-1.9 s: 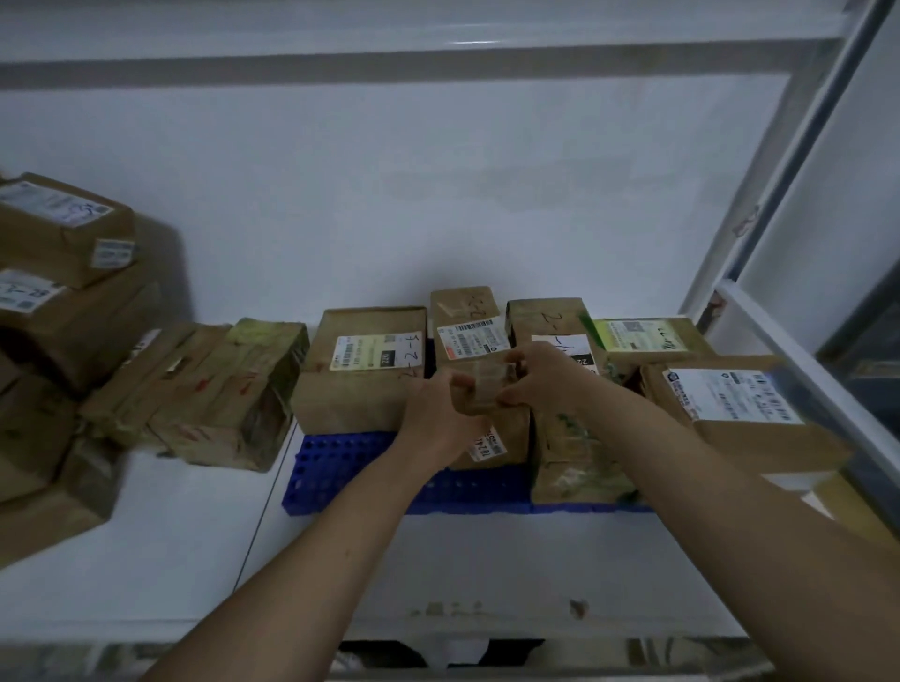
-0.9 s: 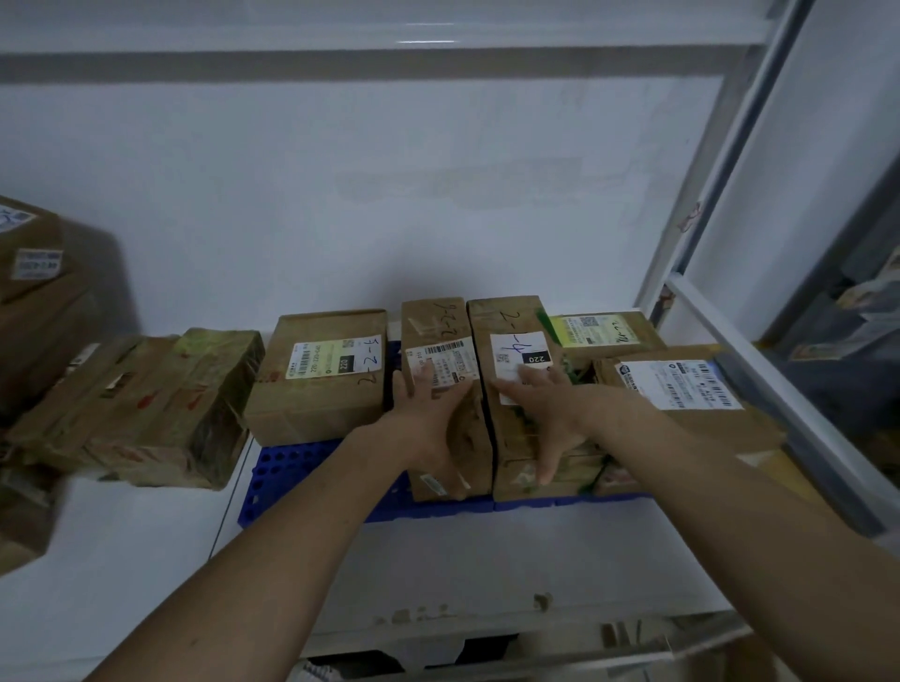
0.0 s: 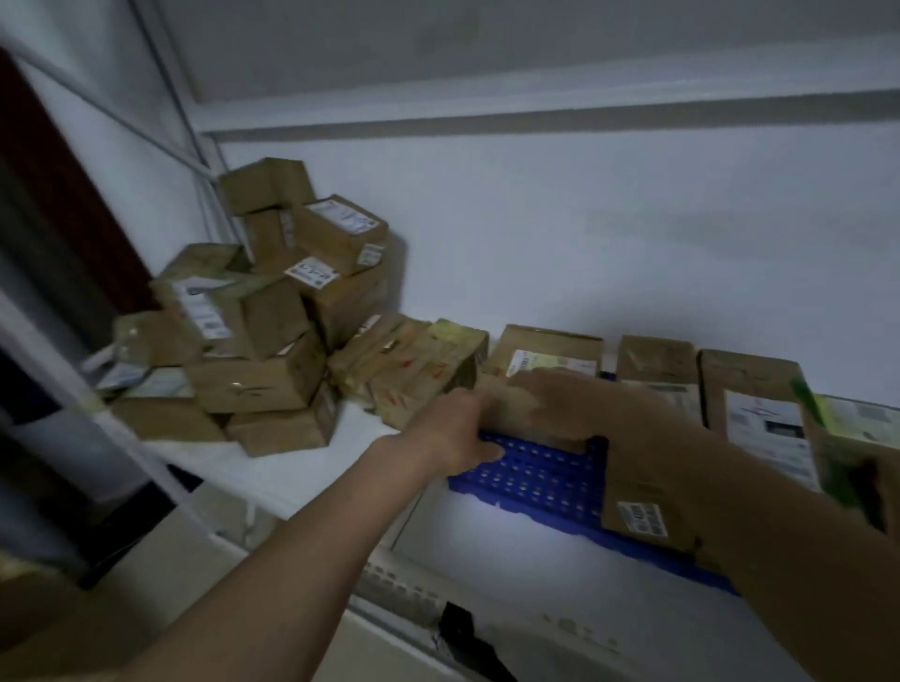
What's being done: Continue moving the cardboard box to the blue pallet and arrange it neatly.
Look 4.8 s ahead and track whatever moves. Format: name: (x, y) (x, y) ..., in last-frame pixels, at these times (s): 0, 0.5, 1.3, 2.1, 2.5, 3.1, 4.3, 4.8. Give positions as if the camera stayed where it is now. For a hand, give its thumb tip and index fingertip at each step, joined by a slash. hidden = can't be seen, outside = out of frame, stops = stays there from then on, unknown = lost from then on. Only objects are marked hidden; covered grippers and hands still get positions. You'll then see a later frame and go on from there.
cardboard box with red logos and tilted label: (246, 312) (246, 312) (209, 308) (213, 282) (359, 302) (509, 440) stops
left hand: (503, 448)/(498, 409) (411, 489)/(395, 446) (212, 315)/(212, 285) (183, 291)/(185, 268) (298, 295)/(311, 284) (457, 416)/(465, 400) (374, 354)/(382, 351) (225, 363)/(238, 356)
right hand: (518, 408)/(504, 387) (433, 439)/(408, 439) (299, 331)/(309, 343) (253, 280)/(273, 258) (454, 277)/(431, 310) (588, 434)/(573, 448) (445, 372)/(451, 351) (265, 355)/(283, 346)

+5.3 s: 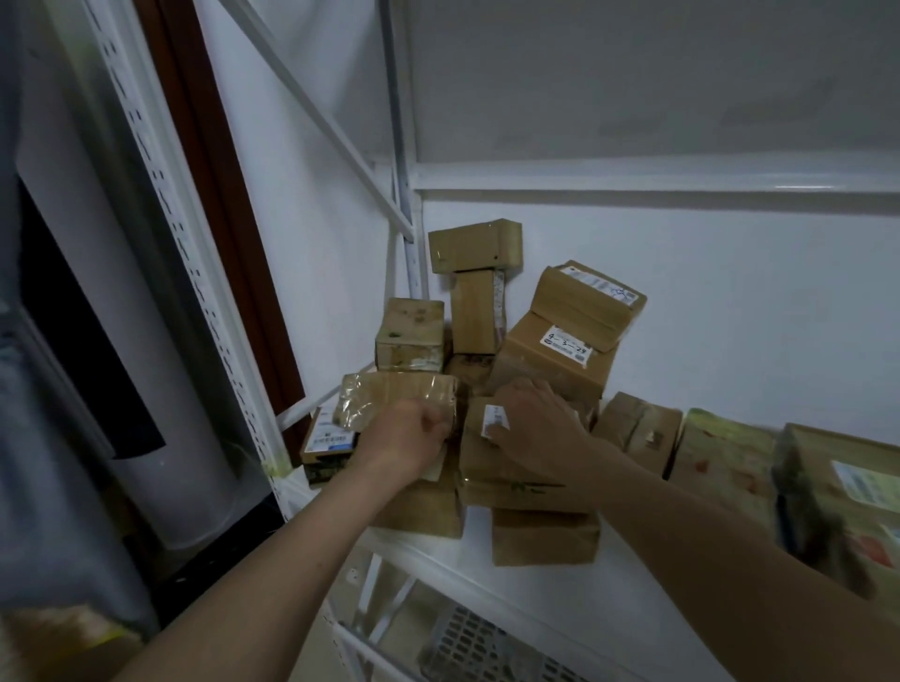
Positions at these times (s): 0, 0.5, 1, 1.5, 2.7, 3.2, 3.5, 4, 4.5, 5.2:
small cardboard box with printed Chinese characters: (412, 335) (412, 335) (413, 332) (412, 297) outside outside outside outside outside outside
left hand: (442, 420)/(449, 420) (391, 359)/(390, 347) (391, 326)/(388, 343) (380, 300)/(390, 301) outside outside outside outside outside outside
right hand: (490, 419)/(495, 401) (446, 352)/(447, 354) (431, 329)/(426, 337) (432, 309)/(424, 301) outside outside outside outside outside outside

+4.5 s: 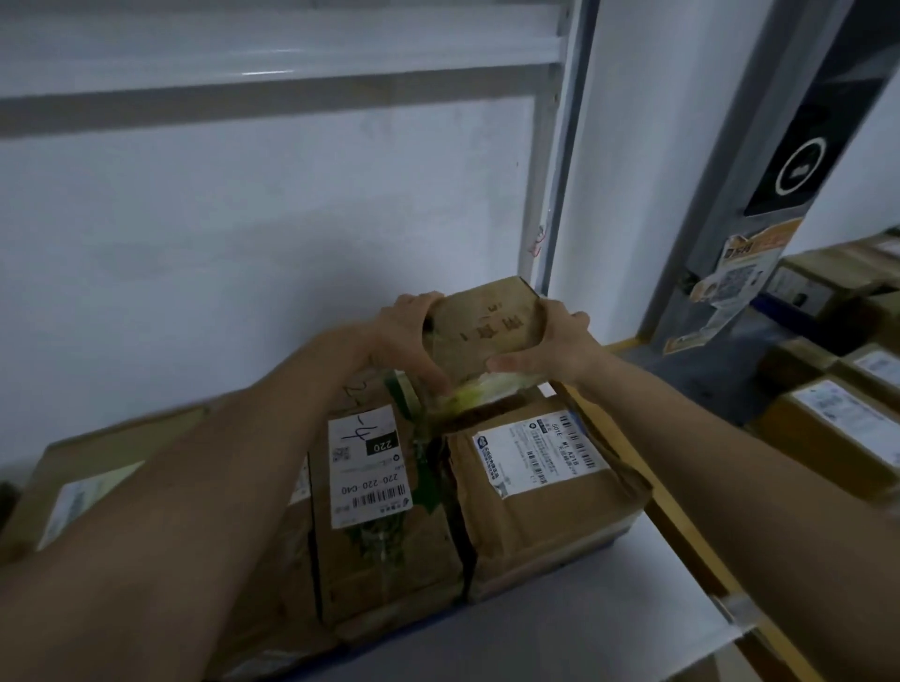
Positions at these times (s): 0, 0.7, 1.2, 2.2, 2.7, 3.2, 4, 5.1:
small cardboard box with printed Chinese characters: (484, 332) (486, 361) (476, 355) stops
left hand: (452, 391)/(447, 302) (432, 414)/(437, 321) (298, 351)/(295, 328) outside unknown
right hand: (483, 361)/(531, 306) (495, 376)/(521, 346) (373, 351)/(374, 309) outside unknown

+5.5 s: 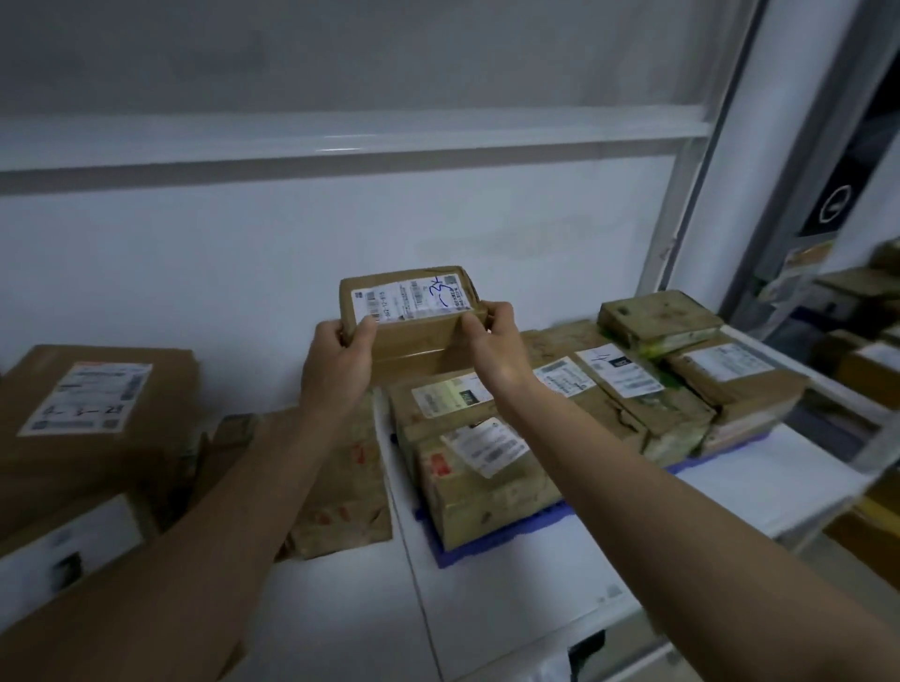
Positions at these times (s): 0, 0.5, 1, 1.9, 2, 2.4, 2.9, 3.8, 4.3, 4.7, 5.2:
small cardboard box with blue-scribbled label: (412, 318) (584, 326) (655, 359) (700, 358) (695, 358) (701, 358) (704, 365) stops
creased cardboard box with black-and-white label: (73, 570) (73, 570) (73, 570) (73, 570) (73, 570) (73, 570) (73, 570) (73, 570) (57, 612) (67, 595) (164, 513)
left hand: (367, 313)/(356, 324) (575, 321)/(557, 334) (652, 352)/(644, 359) (745, 335)/(716, 350) (744, 337)/(708, 351) (744, 314)/(706, 329) (614, 407)/(589, 413) outside outside outside (110, 642)/(44, 599)
right hand: (470, 311)/(474, 309) (660, 313)/(660, 304) (743, 332)/(736, 326) (815, 320)/(790, 328) (814, 320)/(788, 328) (800, 302)/(796, 288) (640, 398)/(610, 365) outside/(237, 611) (161, 680)/(161, 580) (133, 620)/(106, 592) (274, 541)/(244, 516)

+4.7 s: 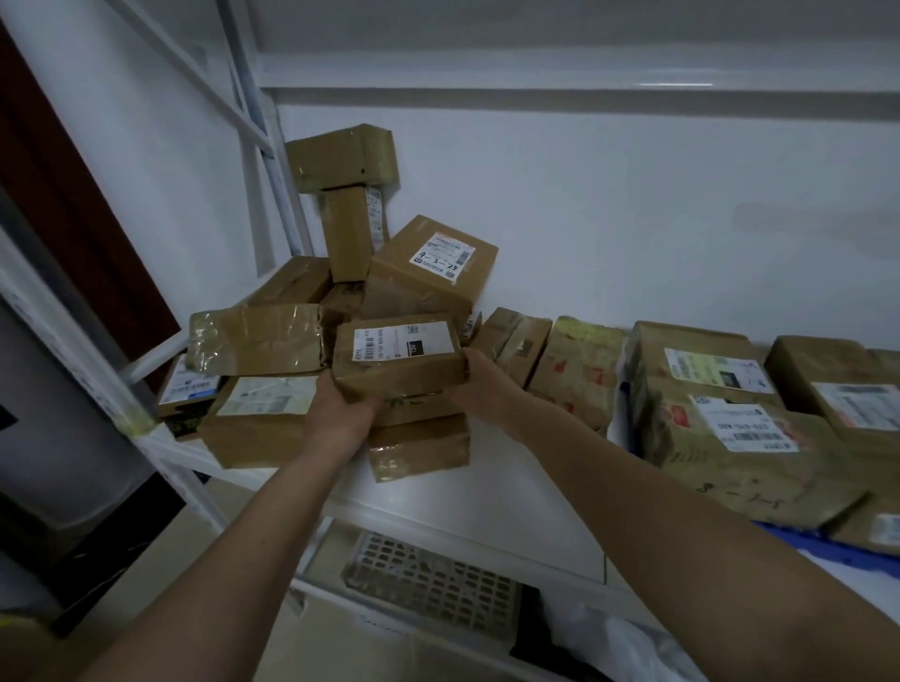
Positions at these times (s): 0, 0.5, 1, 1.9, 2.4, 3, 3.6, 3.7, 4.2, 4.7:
creased cardboard box with black-and-white label: (401, 366) (466, 342) (680, 307) (695, 323) (691, 323) (694, 310) stops
left hand: (387, 397)/(352, 369) (455, 378)/(428, 341) (679, 336)/(650, 297) (699, 308)/(664, 304) (680, 298)/(668, 335) (681, 291)/(656, 313) (501, 347)/(476, 345) (470, 353)/(446, 346) (296, 362)/(302, 350) (234, 347)/(213, 325)
right hand: (442, 389)/(433, 366) (539, 386)/(523, 361) (799, 350)/(775, 308) (801, 333)/(788, 321) (787, 308)/(764, 333) (766, 293)/(779, 289) (547, 358)/(533, 328) (520, 363)/(508, 334) (340, 382)/(354, 357) (295, 352)/(321, 337)

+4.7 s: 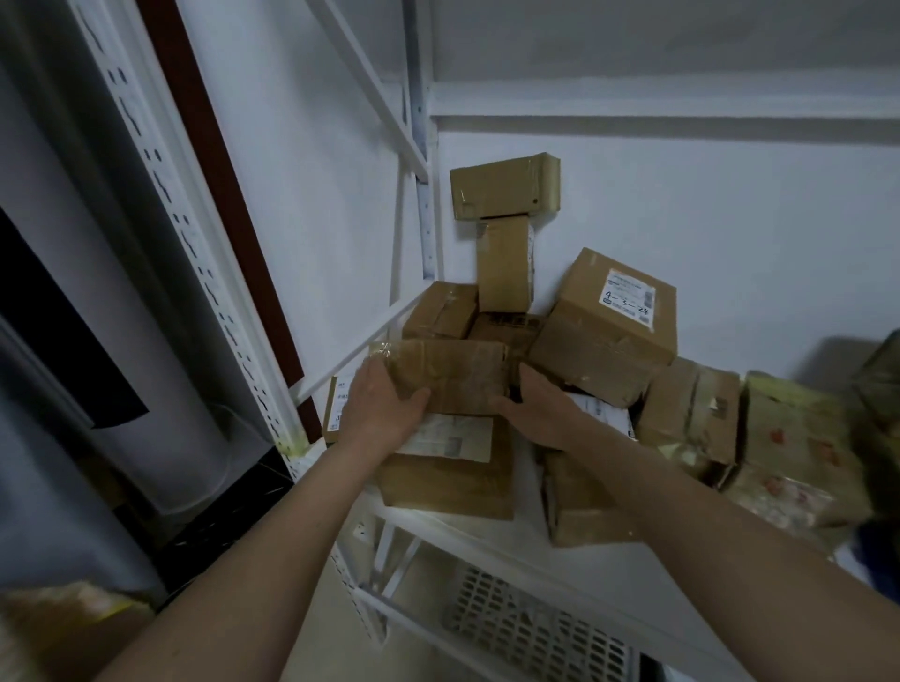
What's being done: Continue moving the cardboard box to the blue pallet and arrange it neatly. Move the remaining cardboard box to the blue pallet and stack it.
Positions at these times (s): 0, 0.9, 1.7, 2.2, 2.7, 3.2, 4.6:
cardboard box wrapped in shiny clear tape: (442, 377) (432, 358) (725, 416) outside outside outside outside
left hand: (430, 386)/(402, 360) (363, 354)/(348, 370) (628, 360)/(609, 350) outside outside outside (715, 405)/(716, 449)
right hand: (488, 396)/(503, 378) (507, 353)/(502, 352) (864, 421)/(890, 397) outside outside outside (839, 426)/(832, 450)

